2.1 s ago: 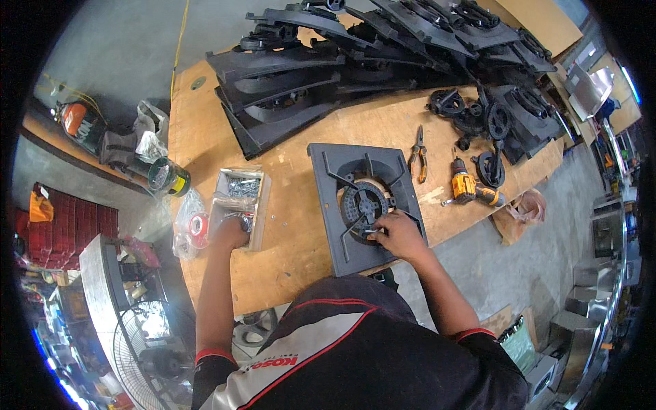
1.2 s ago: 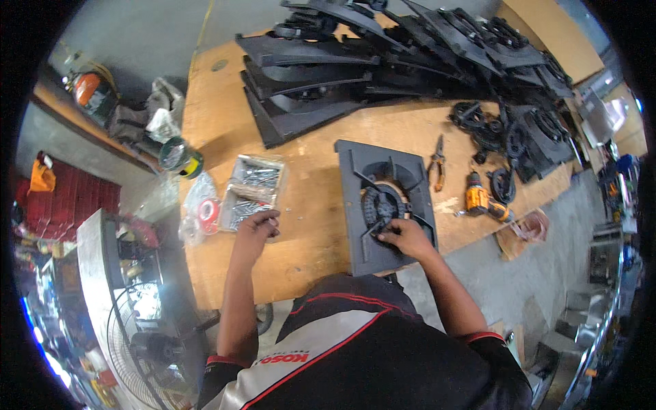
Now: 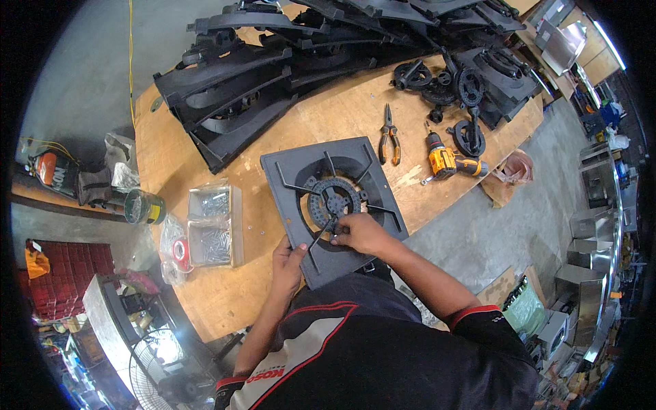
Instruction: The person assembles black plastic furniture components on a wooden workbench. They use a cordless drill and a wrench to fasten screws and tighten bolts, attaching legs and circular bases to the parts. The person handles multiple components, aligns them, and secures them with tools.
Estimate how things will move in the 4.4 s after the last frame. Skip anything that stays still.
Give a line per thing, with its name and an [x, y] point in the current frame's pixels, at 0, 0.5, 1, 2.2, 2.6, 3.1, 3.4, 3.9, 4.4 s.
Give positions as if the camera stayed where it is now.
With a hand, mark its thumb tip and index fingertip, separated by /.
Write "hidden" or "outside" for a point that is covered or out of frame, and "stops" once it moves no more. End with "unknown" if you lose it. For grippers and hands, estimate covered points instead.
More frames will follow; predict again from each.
black square stove frame with burner: [334, 206] [330, 208] [316, 200] [316, 198] [321, 189] [319, 191] [316, 194] [313, 195] [312, 198]
silver bolt: hidden hidden hidden hidden [298, 230] [304, 179] [303, 172] [293, 180] [293, 180]
left hand: [304, 244]/[306, 231] [297, 246]/[299, 234] [294, 241]/[294, 231] [282, 247]/[274, 240] [309, 238]/[290, 223] [276, 206]/[249, 202] [290, 218]/[285, 217] [283, 225]/[288, 219] [272, 222]/[271, 222]
right hand: [334, 243]/[341, 232] [337, 242]/[335, 224] [331, 230]/[322, 209] [317, 236]/[317, 218] [324, 230]/[325, 217] [311, 184]/[306, 175] [305, 177]/[301, 171] [298, 180]/[295, 178] [311, 183]/[306, 178]

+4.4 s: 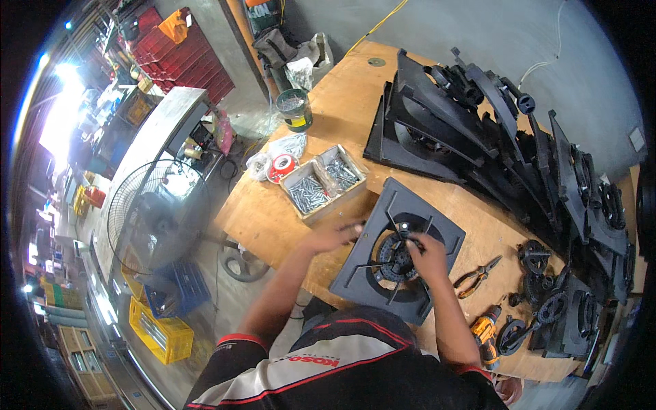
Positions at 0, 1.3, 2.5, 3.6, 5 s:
black square stove frame with burner: [399, 251] [412, 253] [399, 257] [397, 259] [402, 256]
orange cordless drill: [485, 332] [485, 332] [485, 332] [482, 329] [418, 327]
silver bolt: hidden [404, 289] [426, 271] stops
left hand: [358, 230]/[357, 228] [393, 291]/[393, 283] [357, 248]/[367, 239] [337, 230]/[348, 230] [342, 222]/[341, 220]
right hand: [410, 243]/[410, 236] [400, 295]/[398, 285] [422, 277]/[427, 269] [488, 323]/[497, 312] [398, 346]/[407, 331]

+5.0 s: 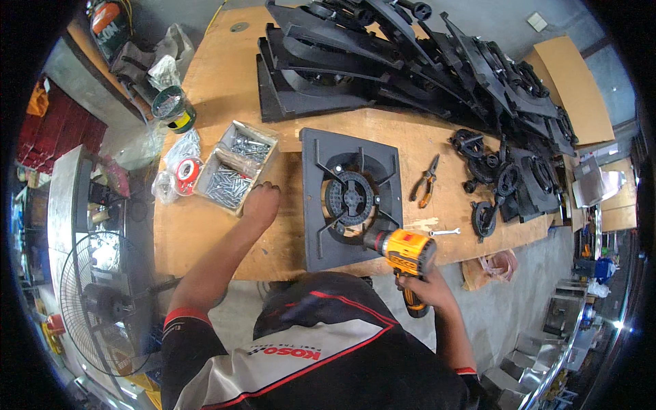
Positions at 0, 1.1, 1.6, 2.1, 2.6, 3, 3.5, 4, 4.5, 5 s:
orange cordless drill: [406, 254] [396, 246] [394, 246] [395, 242] [397, 242] [387, 259] [399, 240] [409, 184] [402, 172] [401, 172]
left hand: [273, 197]/[271, 196] [330, 228]/[335, 224] [329, 232]/[333, 229] [331, 234]/[337, 230] [332, 235]/[338, 231] [334, 236]/[339, 232] [283, 203]/[281, 195] [275, 206]/[271, 204] [331, 172]/[339, 171] [326, 165]/[349, 165]
right hand: [399, 281]/[397, 263] [386, 271]/[384, 260] [390, 272]/[387, 257] [390, 266]/[389, 247] [394, 267]/[390, 247] [393, 274]/[389, 250] [401, 268]/[396, 239] [406, 216]/[400, 195] [398, 199]/[391, 182] [404, 197]/[399, 175]

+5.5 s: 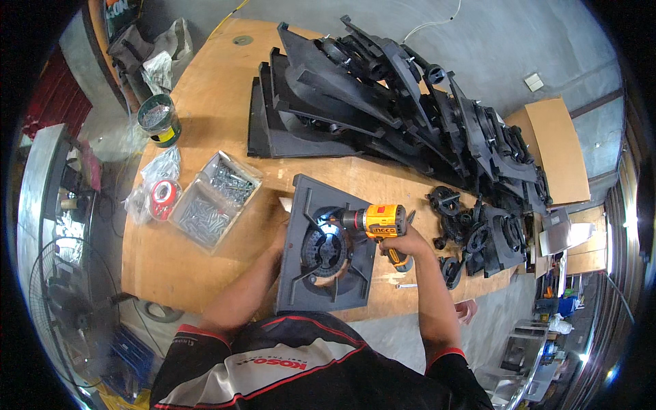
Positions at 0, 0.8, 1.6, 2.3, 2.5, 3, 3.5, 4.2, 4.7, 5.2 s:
orange cordless drill: [383, 223] [381, 225] [375, 227] [367, 224] [366, 224] [371, 222] [372, 220] [374, 222] [372, 220] [369, 223]
left hand: [309, 213]/[329, 215] [313, 216]/[327, 213] [304, 216]/[301, 217] [291, 234]/[299, 221] [293, 231]/[297, 222] [296, 233]/[300, 229] [298, 233]/[300, 231] [300, 234]/[302, 235] [302, 237]/[303, 235] [299, 239]/[302, 236]
right hand: [381, 247]/[377, 227] [380, 247]/[377, 229] [371, 252]/[367, 232] [365, 251]/[367, 231] [365, 249]/[369, 233] [364, 247]/[367, 229] [369, 245]/[369, 224] [375, 245]/[371, 225] [381, 242]/[378, 217] [383, 238]/[366, 216]

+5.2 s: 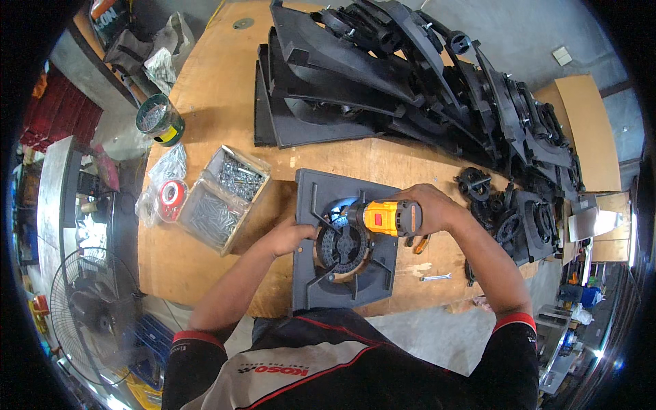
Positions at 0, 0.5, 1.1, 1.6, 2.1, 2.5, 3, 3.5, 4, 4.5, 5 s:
black square stove frame with burner: [345, 242] [341, 240] [346, 244] [346, 244] [346, 244] [348, 244] [335, 240] [337, 231] [340, 242] [332, 240] [339, 240]
orange cordless drill: [390, 218] [385, 219] [430, 284] [419, 269] [422, 278] [423, 282] [423, 282] [423, 282] [423, 282] [418, 287] [414, 274]
left hand: [315, 234]/[319, 229] [315, 223]/[312, 223] [246, 177]/[244, 173] [222, 173]/[219, 164] [222, 174]/[215, 171] [234, 190]/[227, 186] [270, 301]/[268, 292] [271, 194]/[266, 191] [250, 196]/[244, 188] [278, 220]/[272, 217] [305, 190]/[299, 186]
right hand: [406, 232]/[388, 207] [405, 230]/[389, 204] [413, 295]/[420, 284] [412, 270]/[419, 248] [414, 262]/[415, 240] [376, 206]/[378, 181] [375, 216]/[382, 198] [383, 248]/[391, 242] [354, 291]/[341, 284] [401, 283]/[398, 269] [419, 287]/[426, 262]

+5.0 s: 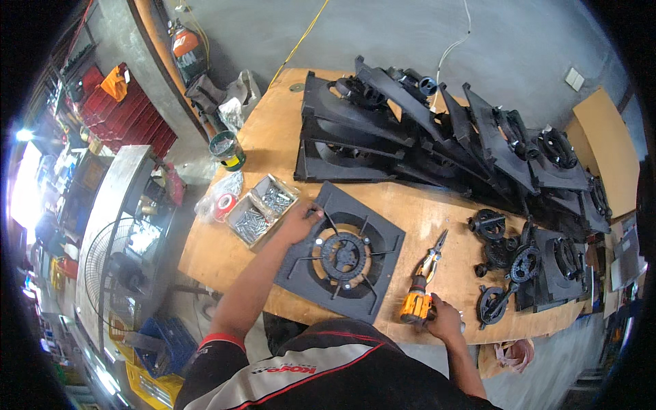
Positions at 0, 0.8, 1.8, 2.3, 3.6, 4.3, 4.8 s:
orange cordless drill: [418, 305] [369, 257] [360, 249] [366, 250] [363, 248] [358, 252] [357, 247]
left hand: [321, 213]/[319, 211] [327, 255]/[337, 257] [324, 254]/[335, 256] [323, 255]/[335, 256] [316, 252]/[330, 252] [326, 237]/[325, 240] [324, 237]/[323, 240]
right hand: [424, 321]/[433, 296] [372, 284]/[371, 274] [372, 270]/[375, 256] [377, 272]/[379, 256] [375, 269]/[377, 253] [375, 274]/[369, 254] [382, 257]/[365, 245]

